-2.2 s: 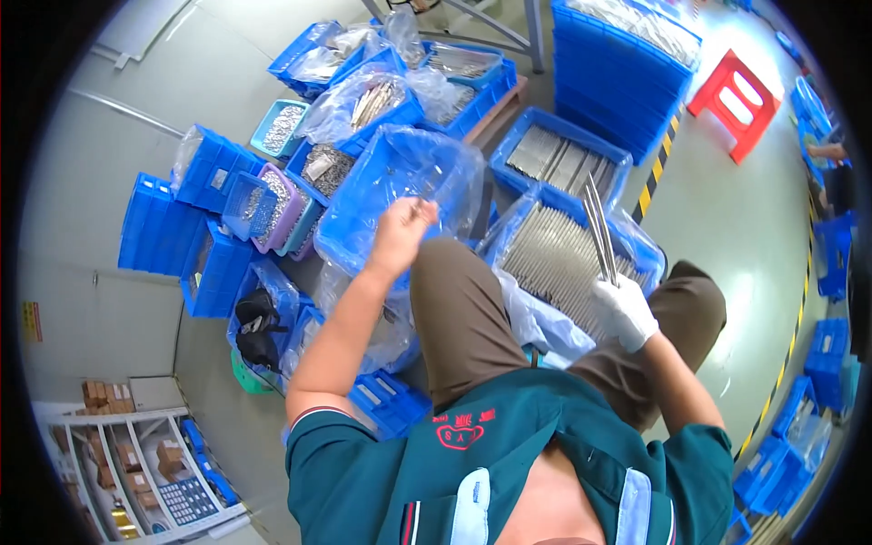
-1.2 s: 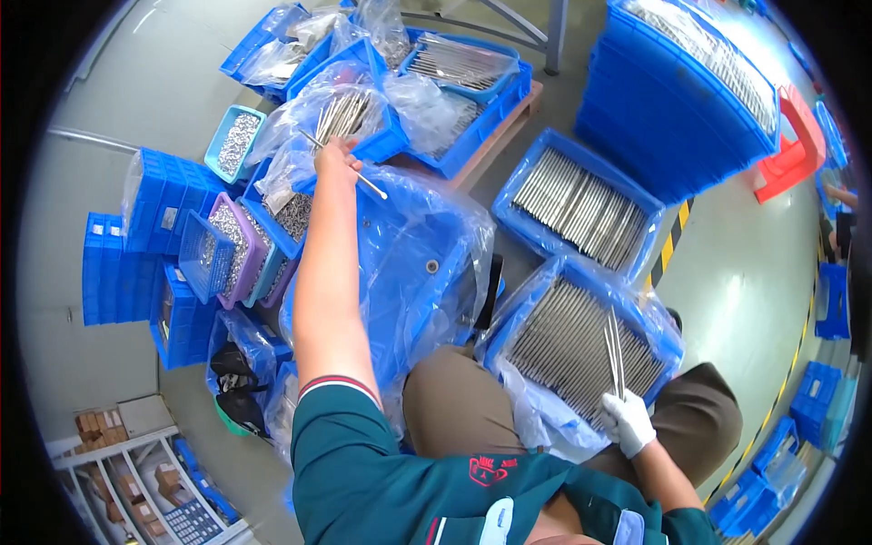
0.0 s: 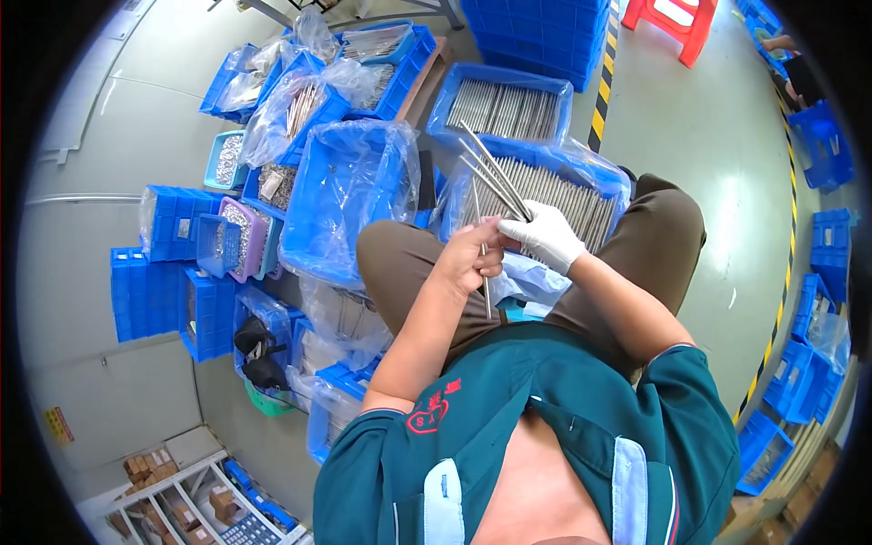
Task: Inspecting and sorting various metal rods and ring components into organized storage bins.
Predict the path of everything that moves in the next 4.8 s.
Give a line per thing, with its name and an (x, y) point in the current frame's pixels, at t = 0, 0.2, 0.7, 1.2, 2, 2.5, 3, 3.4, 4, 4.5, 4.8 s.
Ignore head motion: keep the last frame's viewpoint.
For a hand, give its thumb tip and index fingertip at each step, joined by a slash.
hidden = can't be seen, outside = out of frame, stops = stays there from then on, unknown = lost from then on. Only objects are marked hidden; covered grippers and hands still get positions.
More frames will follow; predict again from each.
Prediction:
small metal ring gauge: hidden hidden hidden hidden hidden (509, 191) (430, 152) (444, 158) (450, 164) (445, 157) (443, 153)
small bunch of steel rods: (496, 174) (529, 154) (615, 155) (631, 167) (598, 145) (497, 148) (485, 148) (489, 154) (493, 166) (508, 169) (491, 175)
single steel rod: (482, 249) (478, 247) (499, 149) (530, 122) hidden hidden hidden hidden hidden hidden hidden
left hand: (495, 220)/(499, 228) (485, 217)/(490, 223) (511, 134)/(509, 127) (534, 123)/(536, 117) (548, 136)/(549, 148) (497, 175)/(507, 183) (419, 149)/(436, 145) (440, 157)/(445, 146) (450, 166)/(458, 155) (392, 140)/(400, 140) (440, 152)/(449, 150)
right hand: (502, 225)/(508, 224) (526, 206)/(533, 211) (592, 194)/(593, 202) (600, 197)/(599, 205) (575, 182)/(581, 189) (519, 190)/(526, 185) (512, 177)/(527, 174) (521, 177)/(532, 175) (520, 195)/(524, 203) (537, 193)/(550, 195) (525, 192)/(541, 200)

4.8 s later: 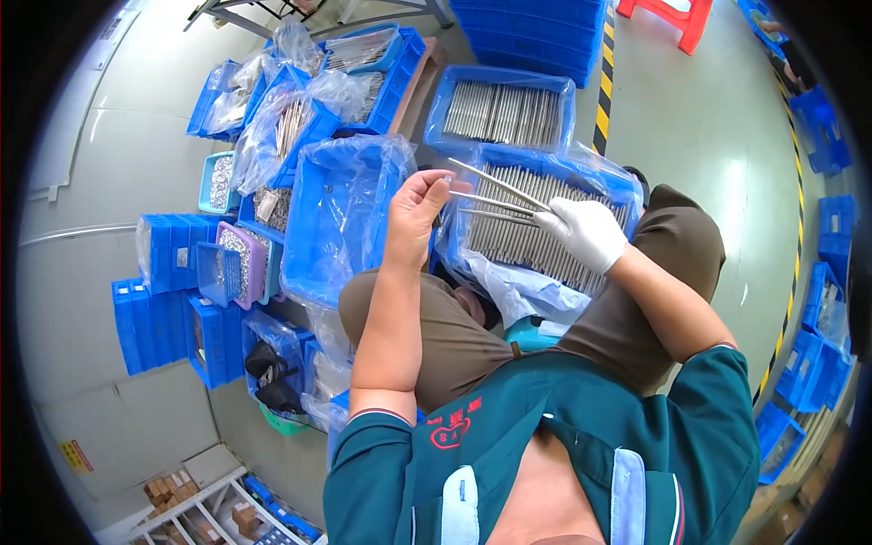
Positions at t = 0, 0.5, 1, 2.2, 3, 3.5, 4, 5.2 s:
small metal ring gauge: (447, 180) (451, 188) (462, 186) (435, 179) (434, 187) (443, 180) (413, 195) hidden
small bunch of steel rods: (500, 199) (497, 200) (498, 193) (493, 225) (490, 228) (493, 226) (491, 201) (488, 204)
left hand: (443, 181)/(453, 175) (451, 192)/(455, 176) (462, 187)/(462, 179) (424, 171)/(440, 174) (437, 193)/(442, 179) (440, 181)/(446, 178) (407, 185)/(410, 176) (471, 174)/(484, 182)
right hand: (538, 218)/(555, 222) (535, 219)/(552, 225) (533, 218)/(551, 221) (531, 237)/(543, 240) (532, 238)/(547, 242) (531, 233)/(545, 241) (525, 221)/(535, 245) (513, 223)/(517, 244)

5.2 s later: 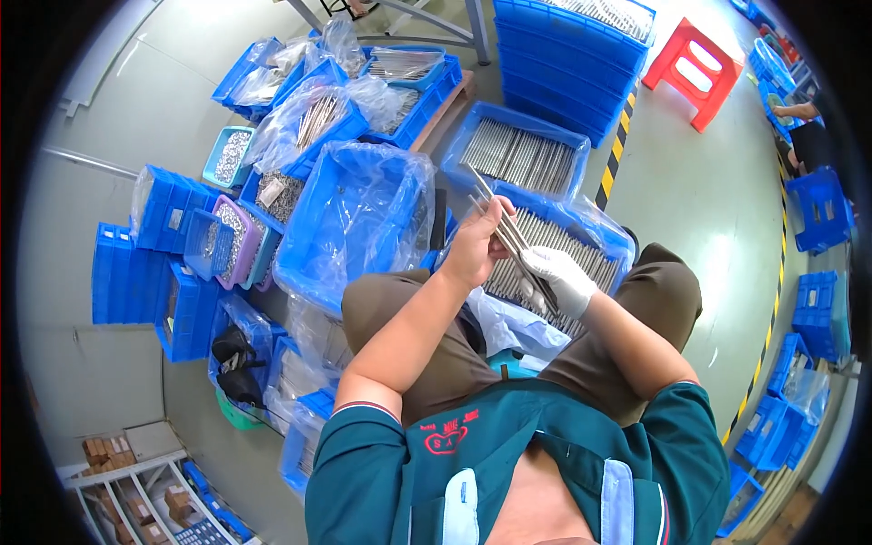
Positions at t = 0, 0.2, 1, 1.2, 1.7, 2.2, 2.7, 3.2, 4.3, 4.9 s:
small metal ring gauge: hidden hidden hidden hidden hidden hidden (462, 181) (474, 181) (479, 198) (434, 175)
small bunch of steel rods: (507, 232) (502, 232) (327, 181) (299, 158) (320, 114) hidden hidden hidden hidden hidden
single steel rod: hidden hidden (509, 264) (507, 272) (526, 260) (507, 215) (514, 203) (521, 208) (516, 228) (562, 183)
left hand: (498, 202)/(508, 212) (475, 190)/(489, 200) (283, 178)/(305, 187) (267, 171)/(284, 171) (298, 122)/(305, 127) (382, 153)/(384, 150) (457, 165)/(481, 182) (473, 175)/(492, 177) (472, 185)/(477, 194) (425, 163)/(443, 171)
right hand: (526, 253)/(525, 273) (525, 259)/(522, 277) (531, 280)/(534, 292) (531, 289)/(536, 300) (543, 277)/(547, 289) (536, 234)/(541, 239) (552, 220)/(557, 221) (558, 224)/(567, 229) (543, 238)/(553, 259) (560, 182)/(563, 189)

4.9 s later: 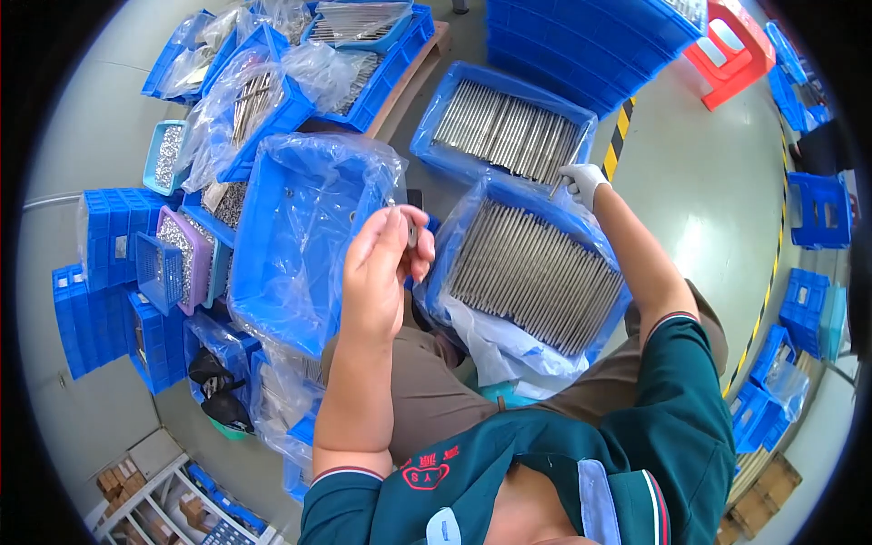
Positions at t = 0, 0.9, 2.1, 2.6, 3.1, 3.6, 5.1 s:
small metal ring gauge: (409, 229) (406, 222) (444, 245) (432, 246) (418, 251) (405, 256) (471, 332)
single steel rod: (563, 172) (542, 153) hidden hidden hidden hidden hidden
left hand: (394, 213)/(422, 218) (390, 206)/(418, 218) (440, 215)/(456, 229) (425, 216)/(441, 233) (403, 219)/(420, 236) (392, 218)/(415, 232) (492, 297)/(513, 307)
right hand: (560, 169)/(564, 178) (537, 180)/(544, 175) (608, 274)/(617, 273) (592, 291)/(605, 294) (599, 294)/(604, 298) (592, 296)/(600, 301) (539, 369)/(526, 375)

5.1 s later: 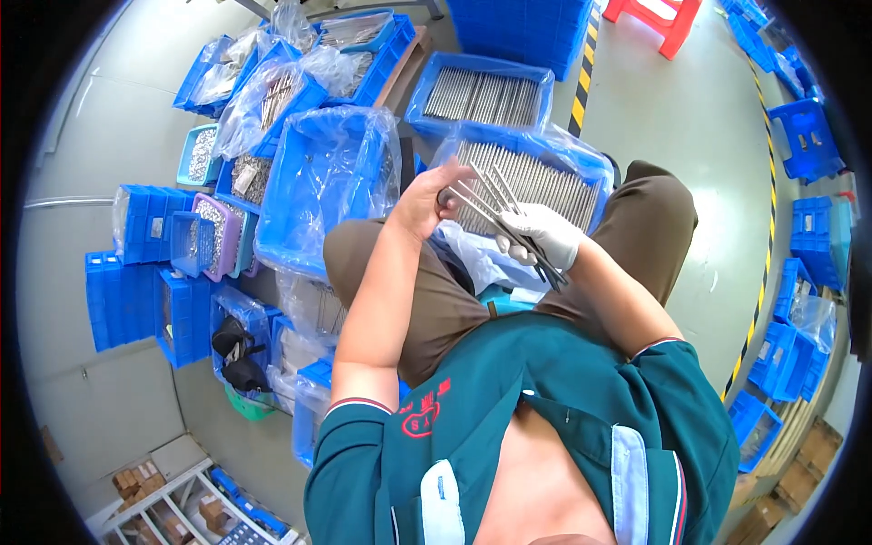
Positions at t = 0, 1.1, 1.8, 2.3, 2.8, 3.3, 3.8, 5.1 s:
small metal ring gauge: (444, 198) hidden hidden (473, 236) (458, 202) (442, 168) (425, 133) (448, 126)
larger bunch of steel rods: (507, 225) (500, 255) (515, 212) (565, 169) (518, 166) (526, 121) (490, 144) (505, 136)
left hand: (453, 160)/(477, 177) (487, 199)/(498, 210) (529, 234)/(531, 219) (439, 203)/(475, 209) (461, 171)/(505, 171) (431, 143)/(424, 132) (389, 112)/(424, 111) (442, 124)/(449, 119)
right hand: (503, 215)/(499, 233) (508, 247)/(497, 279) (523, 162)/(500, 183) (563, 134)/(552, 139) (475, 202)/(480, 207) (518, 168)/(521, 169) (521, 170)/(529, 177) (526, 162)/(537, 162)

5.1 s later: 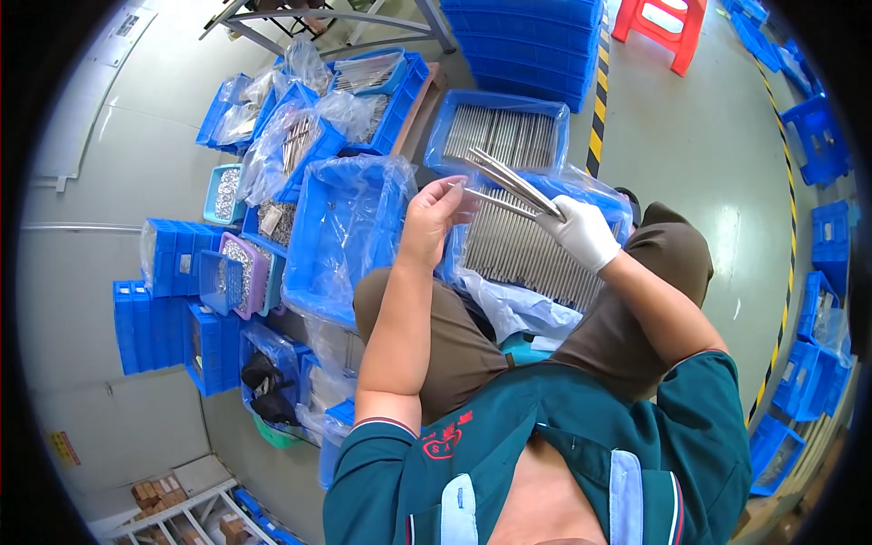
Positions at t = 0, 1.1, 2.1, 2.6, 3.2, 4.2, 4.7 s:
small metal ring gauge: (459, 185) (450, 204) (443, 193) (444, 205) (453, 206) (454, 200) (455, 197)
larger bunch of steel rods: (518, 191) (516, 219) (512, 221) (514, 220) (514, 217) (511, 220) (504, 240)
left hand: (453, 184)/(460, 177) (449, 209)/(456, 199) (437, 192)/(451, 189) (445, 200)/(459, 203) (451, 202)/(457, 205) (431, 193)/(438, 194) (453, 198)/(465, 201)
right hand: (539, 218)/(550, 215) (545, 241)/(552, 247) (537, 236)/(546, 250) (537, 233)/(546, 235) (542, 233)/(548, 228) (544, 232)/(552, 233) (533, 250)/(544, 256)

